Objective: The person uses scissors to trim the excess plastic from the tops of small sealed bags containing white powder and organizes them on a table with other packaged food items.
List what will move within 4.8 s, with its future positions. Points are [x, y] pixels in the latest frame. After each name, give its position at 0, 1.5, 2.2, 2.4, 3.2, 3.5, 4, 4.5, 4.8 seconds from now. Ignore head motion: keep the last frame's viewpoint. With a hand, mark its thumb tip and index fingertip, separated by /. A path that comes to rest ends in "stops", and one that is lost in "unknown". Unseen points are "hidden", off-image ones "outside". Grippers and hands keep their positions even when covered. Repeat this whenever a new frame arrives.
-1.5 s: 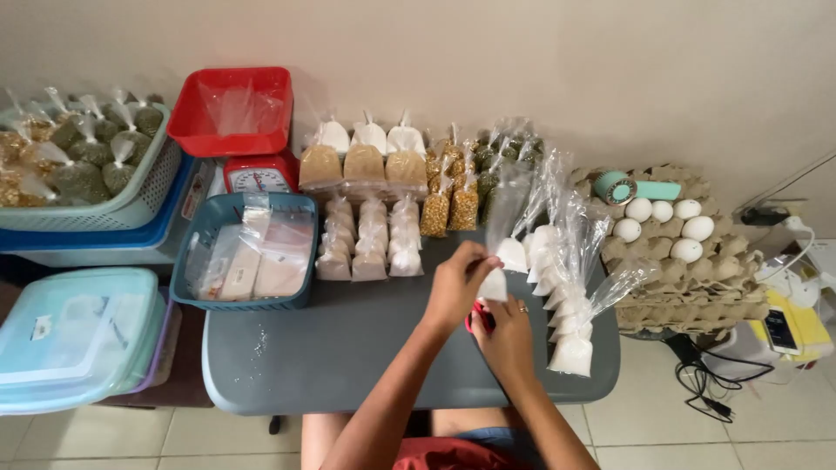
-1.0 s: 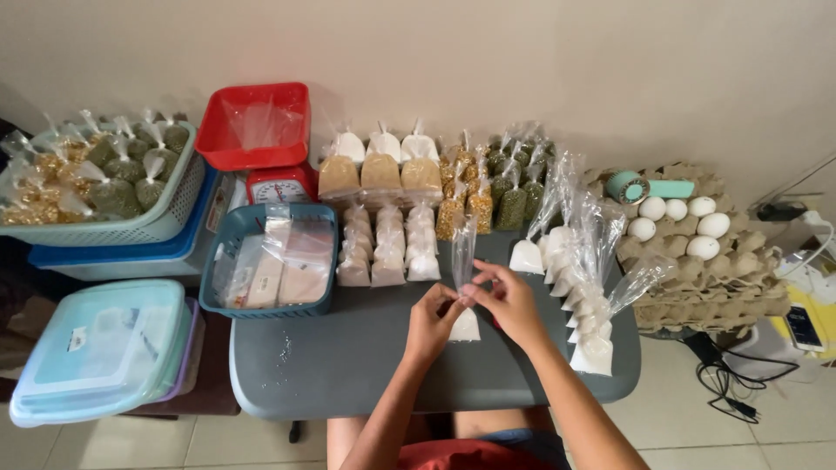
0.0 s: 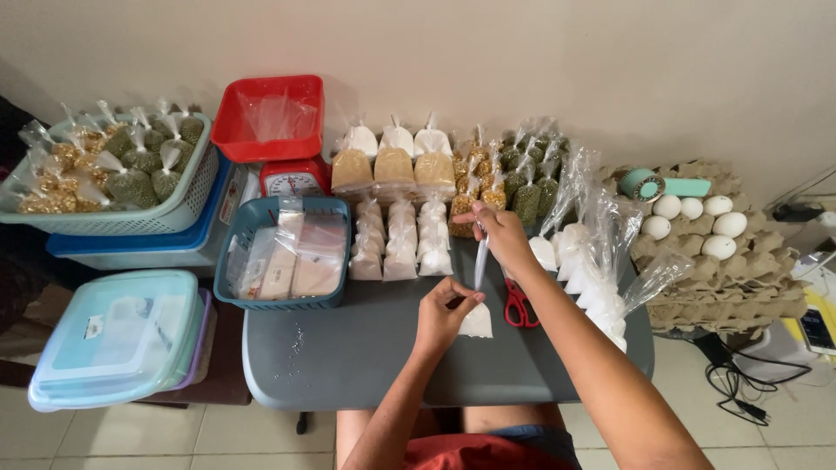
small bag of white powder: [477, 321] [485, 314] [486, 317] [486, 318] [471, 296] [478, 307] [490, 319] [482, 310] [474, 312]
red-handled scissors: [517, 303] [516, 294] [539, 283] stops
left hand: [482, 298]/[472, 299] [505, 335]/[480, 289] [510, 339]/[483, 290] [512, 340]/[484, 291] [473, 314]/[482, 301] [470, 308]/[468, 292] [517, 342]/[490, 294] [493, 322]/[487, 294] [468, 282]/[479, 275]
right hand: [476, 203]/[459, 217] [522, 307]/[531, 308] [529, 289]/[528, 288] [526, 290]/[524, 292] stops

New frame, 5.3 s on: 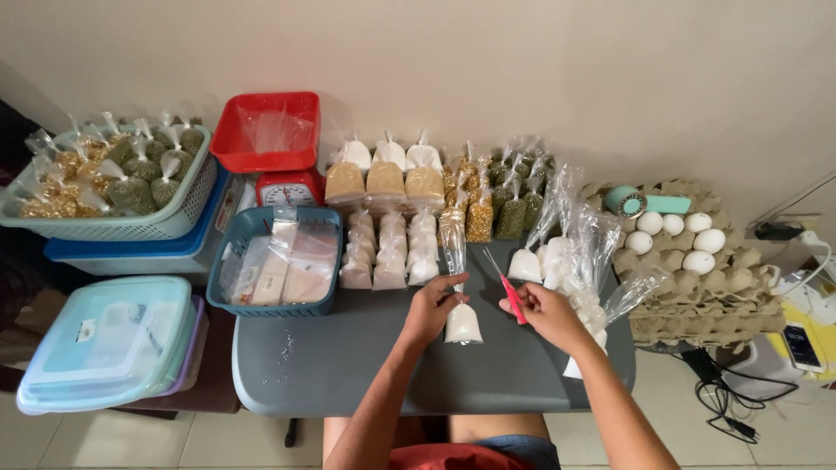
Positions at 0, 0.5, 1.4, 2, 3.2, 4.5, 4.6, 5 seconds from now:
red-handled scissors: [508, 290] [507, 301] [489, 284] [495, 293] [493, 285] [499, 282] stops
clear plastic offcut: hidden hidden [456, 244] [452, 246] [280, 90] [292, 122] stops
left hand: [460, 296]/[467, 277] [456, 299]/[467, 278] [461, 309]/[470, 270] [461, 305]/[465, 265] [291, 116]/[284, 109] [500, 351]/[475, 302] [501, 349]/[475, 301] [470, 323]/[447, 305]
right hand: [506, 305]/[514, 306] [519, 315]/[526, 316] [496, 298]/[506, 293] [507, 303]/[510, 304] [483, 293]/[489, 297] [491, 290]/[496, 299] stops

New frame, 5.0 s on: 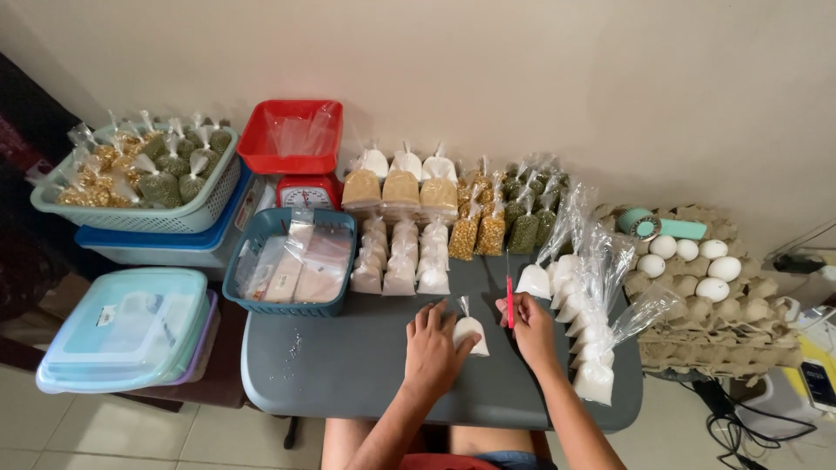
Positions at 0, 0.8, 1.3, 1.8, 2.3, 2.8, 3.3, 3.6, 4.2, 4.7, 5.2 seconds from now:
small bag of white powder: [470, 336] [420, 305] [384, 290] [372, 290] stops
small bag of white powder: [533, 282] [533, 282] [533, 282] [533, 282] [533, 282] [533, 282] [539, 276] [526, 279] [479, 326] [487, 323] [494, 334]
red-handled scissors: [509, 298] [510, 295] [510, 298] [509, 298] [509, 297] [513, 296] [562, 286] [561, 287] [554, 285] stops
left hand: [477, 336]/[455, 318] [427, 317]/[420, 294] [379, 300]/[382, 278] [362, 296]/[365, 280] [359, 256]/[358, 262] [421, 264]/[426, 249] [536, 280]/[526, 260] [532, 290]/[523, 269] [479, 332]/[474, 302] [503, 354]/[484, 305] [517, 357]/[494, 307]
right hand: [500, 304]/[505, 313] [499, 303]/[502, 310] [500, 302]/[500, 311] [498, 302]/[500, 310] [498, 303]/[500, 310] [504, 301]/[505, 308] [550, 293]/[540, 296] [551, 291]/[542, 301] [545, 290]/[532, 296] stops

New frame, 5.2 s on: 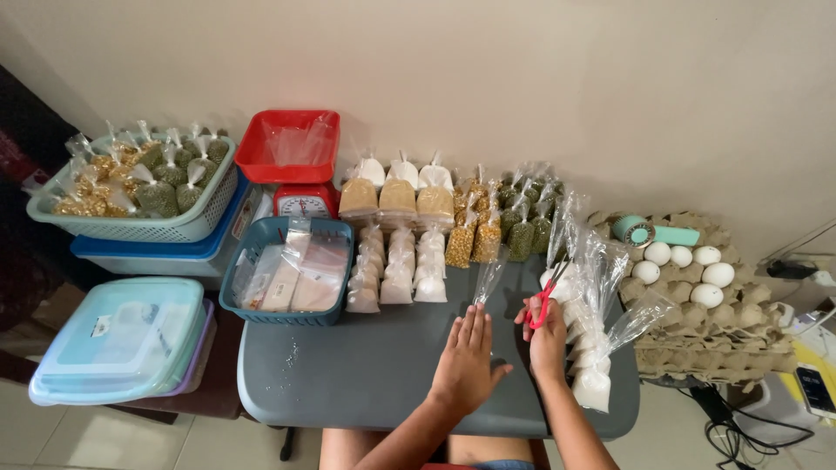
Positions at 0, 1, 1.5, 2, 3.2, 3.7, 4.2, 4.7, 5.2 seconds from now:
small bag of white powder: [490, 342] hidden hidden [482, 326] hidden [497, 362] hidden hidden hidden
left hand: [513, 365]/[489, 315] [520, 309]/[502, 281] [515, 309]/[503, 279] [484, 339]/[471, 317] [519, 344]/[514, 312] [510, 337]/[495, 296] [520, 358]/[505, 310] [527, 314]/[510, 280] [532, 328]/[516, 292]

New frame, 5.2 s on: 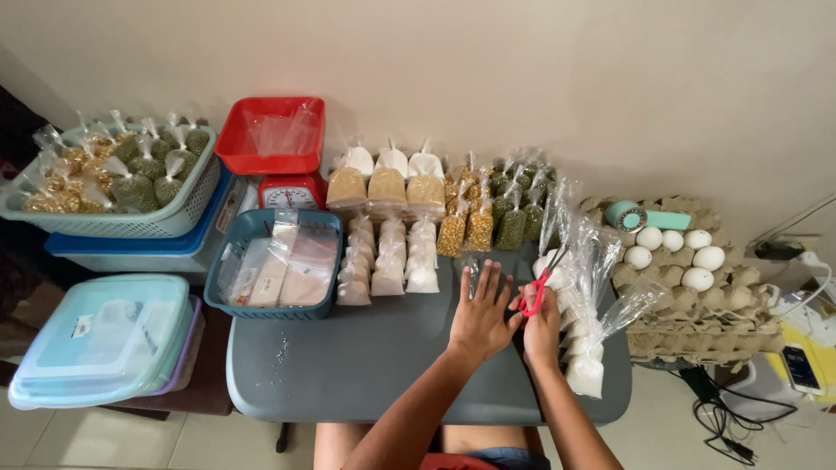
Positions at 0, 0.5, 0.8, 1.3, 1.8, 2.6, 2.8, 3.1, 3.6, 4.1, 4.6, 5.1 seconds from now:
red-handled scissors: [541, 282] [532, 281] [518, 284] [496, 271] [498, 231] [508, 211] [527, 251] [526, 298] [516, 302] [503, 298] [504, 298] [502, 268]
left hand: [526, 316]/[510, 280] [475, 306]/[462, 284] [477, 303]/[475, 301] [476, 309]/[465, 301] [480, 307]/[479, 301] [466, 305]/[480, 293] [468, 307]/[480, 289] [470, 311]/[481, 287] [472, 318]/[483, 286] [472, 320]/[483, 285] [472, 319]/[483, 284] [467, 293]/[478, 282]
right hand: [532, 282]/[521, 289] [520, 283]/[513, 292] [495, 293]/[504, 294] [471, 286]/[483, 275] [473, 242]/[486, 237] [507, 226]/[511, 218] [536, 265]/[540, 265] [535, 311]/[547, 311] [525, 312]/[536, 313] [513, 311]/[522, 309] [515, 310]/[525, 312] [503, 281]/[510, 284]

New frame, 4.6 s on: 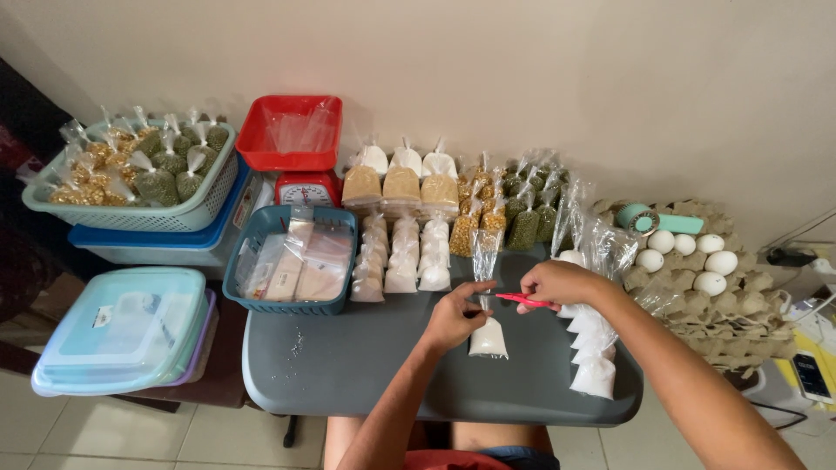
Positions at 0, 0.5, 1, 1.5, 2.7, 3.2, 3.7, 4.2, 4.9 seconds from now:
small bag of white powder: [487, 339] [484, 336] [484, 336] [484, 336] [498, 341] [493, 332] [489, 324] [477, 319] [482, 340]
red-handled scissors: [515, 298] [512, 268] [512, 277] [516, 278] [522, 274] [535, 273] stops
clear plastic offcut: [486, 257] [476, 252] [305, 81] [282, 120] stops
left hand: [482, 318]/[494, 283] [478, 291]/[490, 281] [323, 115]/[310, 106] [278, 129]/[266, 128] [521, 370]/[497, 313] [527, 338]/[513, 291] [509, 341]/[499, 294] [477, 327]/[473, 307] [500, 356]/[480, 307]
right hand: [525, 309]/[535, 311] [514, 280]/[520, 284] [499, 280]/[506, 291] [503, 279]/[506, 294] [511, 278]/[512, 290] [524, 275]/[519, 277] [521, 275]/[516, 280] stops

